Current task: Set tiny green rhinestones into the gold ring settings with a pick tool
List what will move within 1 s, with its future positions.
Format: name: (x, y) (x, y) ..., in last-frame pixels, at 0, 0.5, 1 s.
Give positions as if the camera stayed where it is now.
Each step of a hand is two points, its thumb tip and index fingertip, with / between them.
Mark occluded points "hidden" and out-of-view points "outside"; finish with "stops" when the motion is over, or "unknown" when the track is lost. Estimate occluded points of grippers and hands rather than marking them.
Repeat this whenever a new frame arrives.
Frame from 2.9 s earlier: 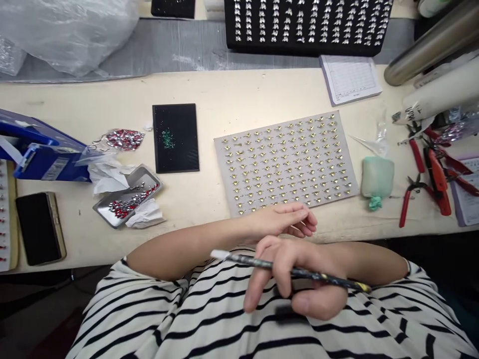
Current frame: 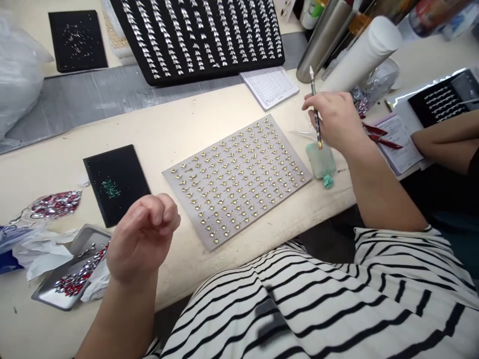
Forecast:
small clear plastic glue cone: (308, 134) (309, 139) (312, 146)
left hand: (147, 211)/(158, 229) (149, 212)/(151, 230) (209, 199)/(212, 191)

